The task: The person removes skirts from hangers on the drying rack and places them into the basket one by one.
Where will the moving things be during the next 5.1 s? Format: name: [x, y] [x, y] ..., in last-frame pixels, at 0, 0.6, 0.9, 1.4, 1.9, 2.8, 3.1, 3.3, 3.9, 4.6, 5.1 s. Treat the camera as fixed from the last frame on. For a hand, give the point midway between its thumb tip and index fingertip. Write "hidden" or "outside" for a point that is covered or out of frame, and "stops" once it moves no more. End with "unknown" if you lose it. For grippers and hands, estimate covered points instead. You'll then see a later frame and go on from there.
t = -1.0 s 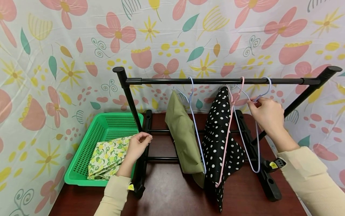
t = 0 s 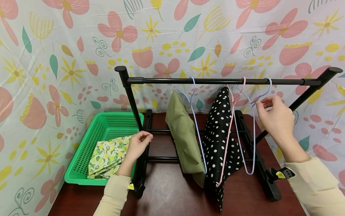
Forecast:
left hand: [158, 136] [160, 133] [161, 132] [164, 130] [166, 131] [167, 132] stops
right hand: [265, 102] [256, 101] [248, 101] [234, 99] [225, 100] [205, 101] [200, 101] [197, 101] stops

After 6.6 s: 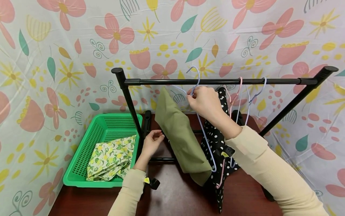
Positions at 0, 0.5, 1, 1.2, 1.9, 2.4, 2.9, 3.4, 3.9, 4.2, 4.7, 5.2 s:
olive green skirt: [182, 135] [182, 136] [182, 135] [182, 136] [182, 135] [180, 135] [178, 134] [175, 132] [173, 131] [171, 130] [170, 129] [167, 128]
light blue wire hanger: [198, 116] [198, 116] [199, 116] [199, 116] [201, 115] [203, 116] stops
left hand: [168, 133] [170, 135] [171, 135] [173, 135] [174, 136] [170, 137] [163, 133] [158, 129] [156, 124] [154, 122] [151, 119] [145, 119]
right hand: [195, 98] [192, 97] [192, 97] [192, 97] [194, 95] [197, 97] [202, 98] [202, 98] [204, 99] [203, 99] [201, 95] [200, 97]

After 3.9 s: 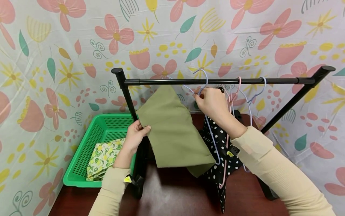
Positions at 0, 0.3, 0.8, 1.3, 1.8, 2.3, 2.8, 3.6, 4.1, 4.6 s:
olive green skirt: [172, 131] [171, 130] [170, 129] [167, 127] [164, 126] [161, 124] [159, 122] [157, 119] [153, 119] [149, 118]
left hand: [156, 124] [154, 122] [151, 119] [145, 119] [138, 118] [129, 117] [121, 115] [113, 115] [107, 112] [101, 107]
right hand: [203, 99] [203, 98] [201, 95] [200, 96] [201, 97] [201, 95] [205, 99] [211, 99] stops

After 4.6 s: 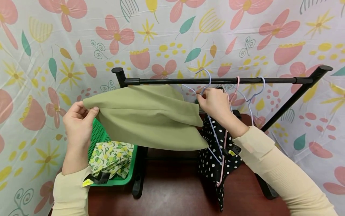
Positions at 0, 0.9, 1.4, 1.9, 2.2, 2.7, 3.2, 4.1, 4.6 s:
olive green skirt: [149, 117] [132, 115] [118, 124] [94, 135] [91, 132] [92, 127] [96, 121] [99, 131] [108, 134]
light blue wire hanger: [208, 116] [200, 116] [198, 115] [196, 113] [195, 111] [196, 113] [202, 115] [217, 114] [225, 116]
left hand: [101, 106] [86, 96] [67, 96] [55, 97] [52, 95] [55, 89] [70, 92] [79, 105] [91, 118]
right hand: [209, 99] [206, 100] [207, 98] [202, 96] [201, 95] [204, 97] [201, 95] [216, 98] [228, 103]

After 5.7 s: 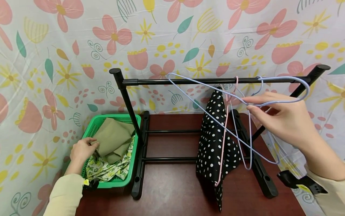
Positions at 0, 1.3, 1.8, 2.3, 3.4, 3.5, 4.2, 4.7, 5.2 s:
light blue wire hanger: [239, 113] [262, 105] [269, 103] [278, 102] [294, 104] [294, 106] [295, 120] [292, 131] [288, 137]
left hand: [103, 141] [106, 150] [106, 149] [112, 145] [119, 139] [120, 139] [124, 139] [127, 140] [131, 140]
right hand: [252, 104] [289, 100] [296, 101] [309, 101] [326, 109] [326, 110] [326, 126] [324, 137] [319, 144]

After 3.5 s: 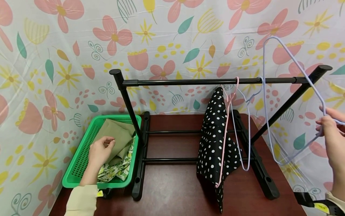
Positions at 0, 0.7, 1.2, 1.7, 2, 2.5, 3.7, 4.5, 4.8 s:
light blue wire hanger: [295, 107] [296, 121] [294, 132] [289, 138] [284, 141] [280, 138] [271, 125] [271, 117] [269, 115]
left hand: [120, 140] [124, 140] [128, 140] [131, 141] [134, 141] [137, 141] [146, 141] [149, 141] [151, 141]
right hand: [328, 111] [328, 127] [326, 138] [321, 145] [316, 148] [311, 142] [293, 121] [291, 109] [285, 105]

